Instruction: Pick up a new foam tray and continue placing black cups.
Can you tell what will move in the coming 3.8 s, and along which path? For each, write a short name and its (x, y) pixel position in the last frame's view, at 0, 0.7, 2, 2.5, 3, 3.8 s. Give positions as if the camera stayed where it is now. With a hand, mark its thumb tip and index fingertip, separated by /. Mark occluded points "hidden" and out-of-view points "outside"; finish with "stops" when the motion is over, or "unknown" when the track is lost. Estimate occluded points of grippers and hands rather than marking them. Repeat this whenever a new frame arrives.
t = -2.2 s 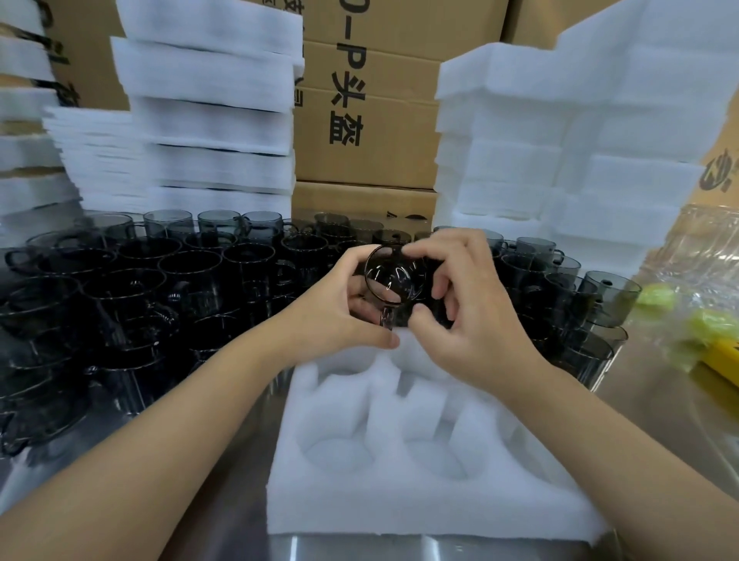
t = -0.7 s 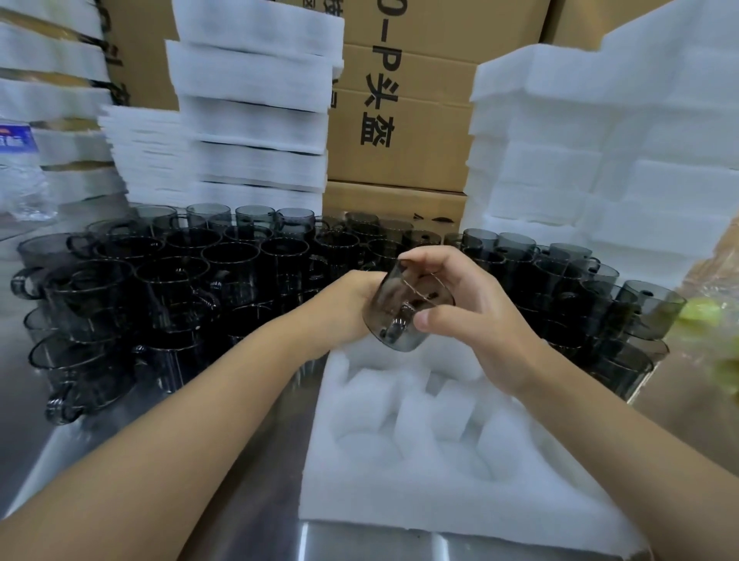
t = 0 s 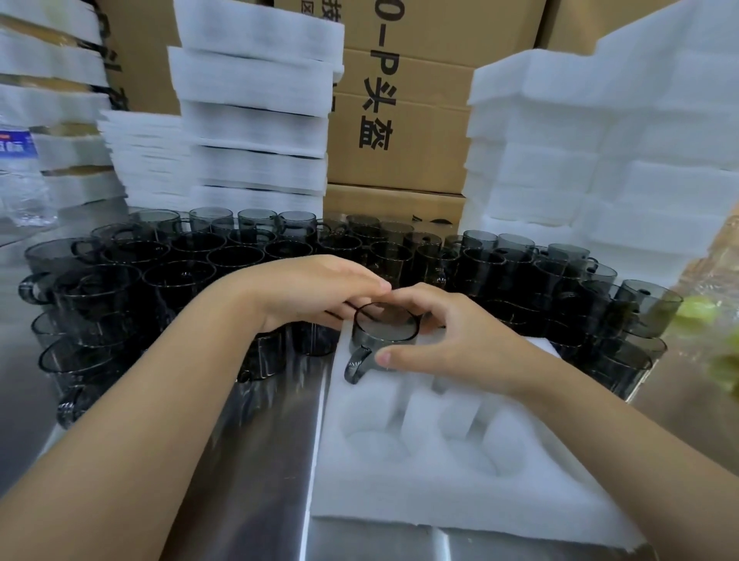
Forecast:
smoky black glass mug: (381, 337) (376, 350) (400, 350) stops
smoky black glass mug: hidden (479, 274) (479, 274) (479, 274) (481, 285) (460, 292)
left hand: (394, 291)/(400, 297) (363, 360)/(383, 338) (366, 365)/(389, 331) (365, 365)/(388, 329) (365, 367)/(388, 330) (440, 313)/(427, 311)
right hand: (371, 356)/(362, 299) (373, 353)/(356, 316) (467, 314)/(459, 314) (473, 313)/(480, 304) (474, 283)/(482, 274) (449, 301)/(467, 289)

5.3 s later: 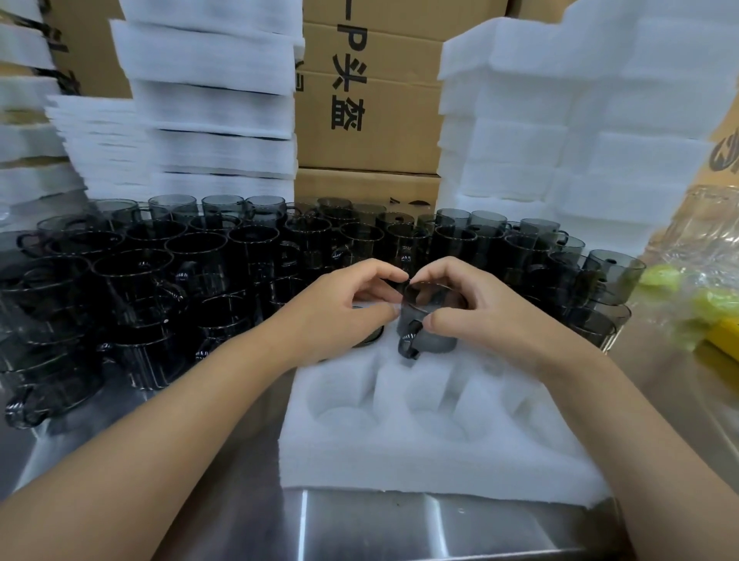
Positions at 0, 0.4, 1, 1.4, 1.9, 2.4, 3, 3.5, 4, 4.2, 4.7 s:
smoky black glass mug: (430, 318) (432, 320) (432, 325) (431, 326) (429, 330) (400, 327) stops
smoky black glass mug: (408, 250) (408, 250) (408, 250) (408, 250) (408, 250) (408, 250) (408, 250) (419, 240) (420, 262) (424, 261) (439, 266)
white six-slot foam tray: (432, 405) (432, 405) (432, 405) (432, 405) (432, 405) (432, 405) (414, 399) (409, 396) stops
left hand: (395, 307)/(415, 277) (419, 322)/(432, 297) (428, 350)/(435, 301) (431, 352)/(436, 309) (424, 358)/(429, 320) (426, 359)/(438, 311) (389, 351)/(388, 340) (398, 333)/(375, 337) (399, 282)/(389, 262) (400, 282)/(380, 276) (416, 294)/(389, 266)
right hand: (425, 321)/(402, 289) (422, 325)/(407, 299) (416, 303)/(403, 303) (406, 318)/(403, 299) (402, 330)/(401, 308) (419, 292)/(419, 315) (425, 252)/(414, 222) (427, 242)/(431, 234) (399, 269)/(406, 261) (394, 272)/(413, 219) (416, 284)/(411, 234)

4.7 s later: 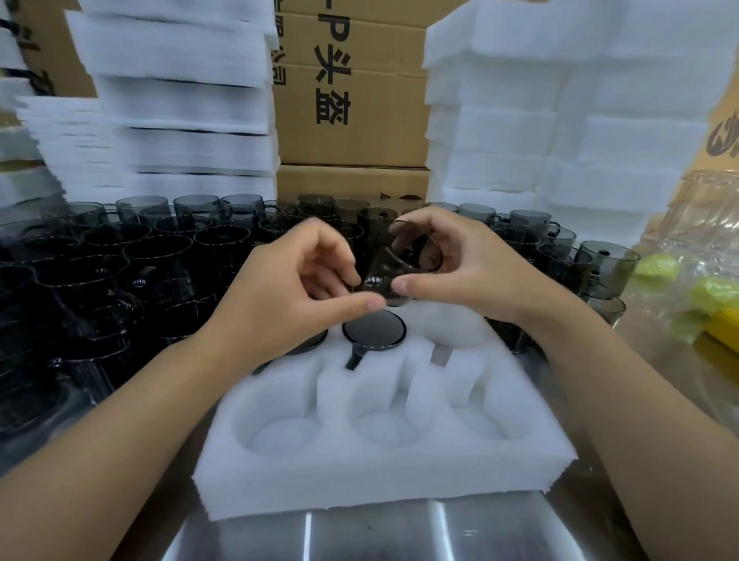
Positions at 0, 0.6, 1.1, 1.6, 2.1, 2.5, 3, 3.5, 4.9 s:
smoky black glass mug: (398, 266) (456, 308) (453, 316) (453, 320) (451, 327) (449, 326) (448, 325) (446, 327) (445, 335)
left hand: (387, 296)/(358, 266) (353, 251)/(358, 195) (358, 257)/(368, 213) (359, 260)/(376, 229) (355, 259)/(374, 244) (354, 259)/(373, 264) (356, 262)/(372, 277) (359, 262)/(370, 283) (360, 267)/(369, 300)
right hand: (389, 284)/(385, 230) (463, 330)/(422, 287) (462, 354)/(415, 309) (446, 329)/(408, 304) (439, 339)/(397, 303) (426, 333)/(394, 297) (447, 331)/(426, 302) (455, 338)/(431, 310) (518, 237)/(520, 220)

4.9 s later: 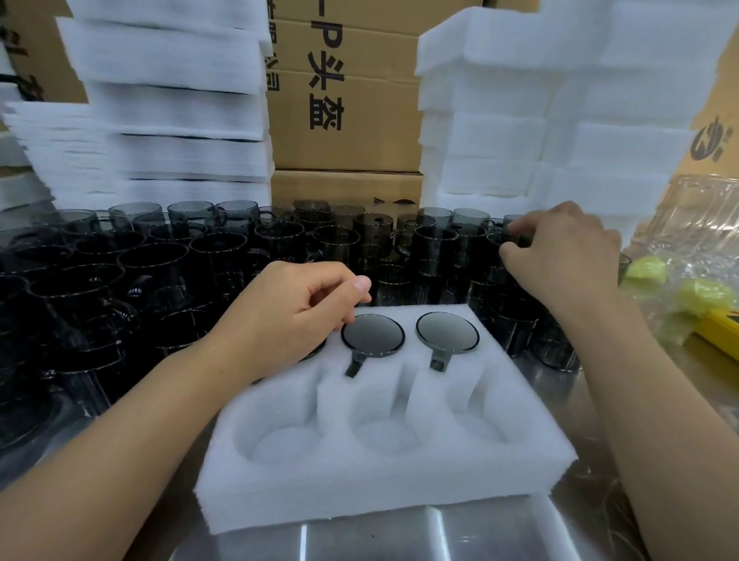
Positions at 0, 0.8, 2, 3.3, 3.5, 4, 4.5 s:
smoky black glass mug: (520, 257) (506, 255) (304, 283) (269, 402) (274, 405) (280, 413) (277, 422)
left hand: (360, 274)/(368, 306) (362, 274)/(363, 311) (372, 325)/(345, 260) (354, 302)/(354, 291) (355, 303)/(361, 291) (313, 379)/(370, 306) (340, 416)/(396, 315)
right hand: (513, 242)/(514, 225) (500, 247)/(504, 245) (353, 319)/(352, 249) (294, 443)/(276, 343) (292, 460)/(269, 355) (300, 457)/(260, 382) (391, 226)/(349, 276)

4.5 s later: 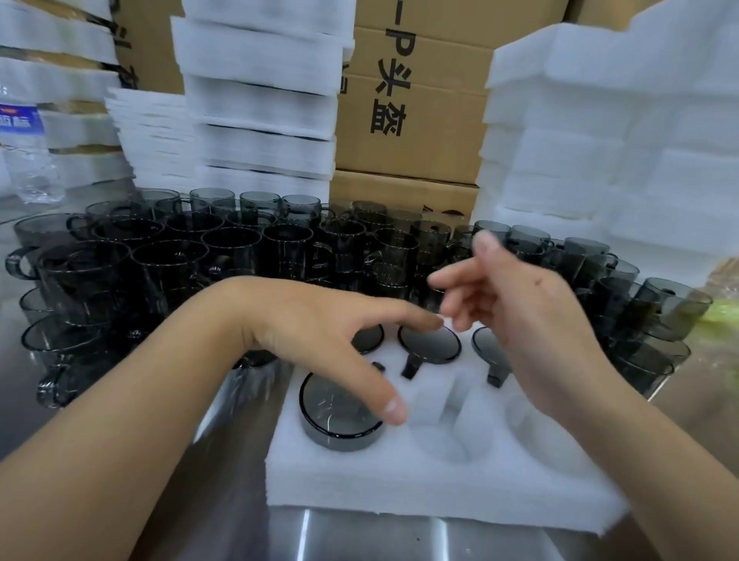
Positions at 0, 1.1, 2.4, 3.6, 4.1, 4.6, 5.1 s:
smoky black glass mug: hidden hidden (437, 246) (441, 275) (468, 378) (467, 390) (458, 398)
left hand: (409, 414)/(461, 324) (450, 339)/(459, 320) (440, 292)/(410, 228) (435, 280)/(418, 250) (487, 419)/(480, 335) (507, 425)/(508, 347) (507, 444)/(513, 340)
right hand: (474, 236)/(424, 280) (454, 254)/(442, 258) (453, 277)/(452, 266) (457, 302)/(475, 234) (553, 222)/(490, 231) (551, 223)/(499, 246) (538, 229)/(499, 253)

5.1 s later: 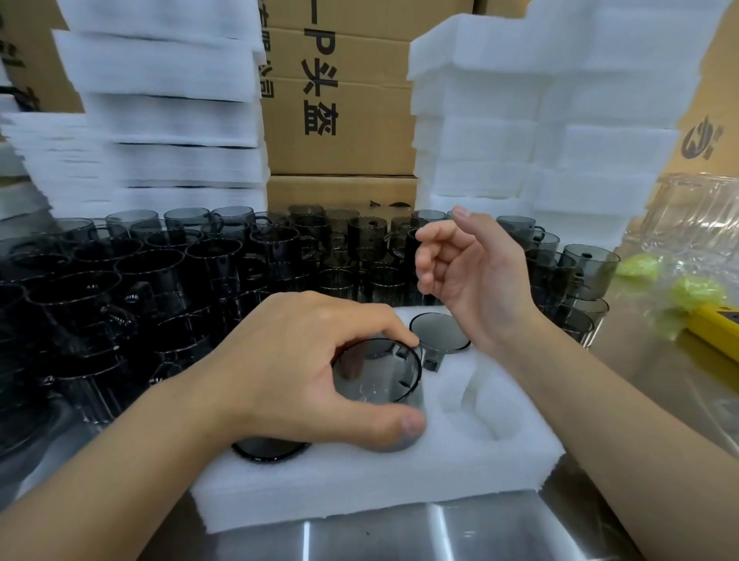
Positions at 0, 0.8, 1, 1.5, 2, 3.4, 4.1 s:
smoky black glass mug: (380, 390) (383, 408) stops
smoky black glass mug: hidden hidden hidden (499, 324) (499, 324) (360, 264) (372, 280)
left hand: (422, 427)/(430, 325) (394, 474)/(425, 374) (391, 480)/(430, 379) (395, 451)/(443, 377) (396, 457)/(438, 380) (351, 296)/(348, 241) (338, 294)/(357, 262)
right hand: (449, 214)/(417, 242) (462, 210)/(439, 239) (504, 206)/(482, 240) (555, 191)/(534, 218) (472, 301)/(489, 317) (367, 299)/(355, 269) (362, 317)/(353, 234)

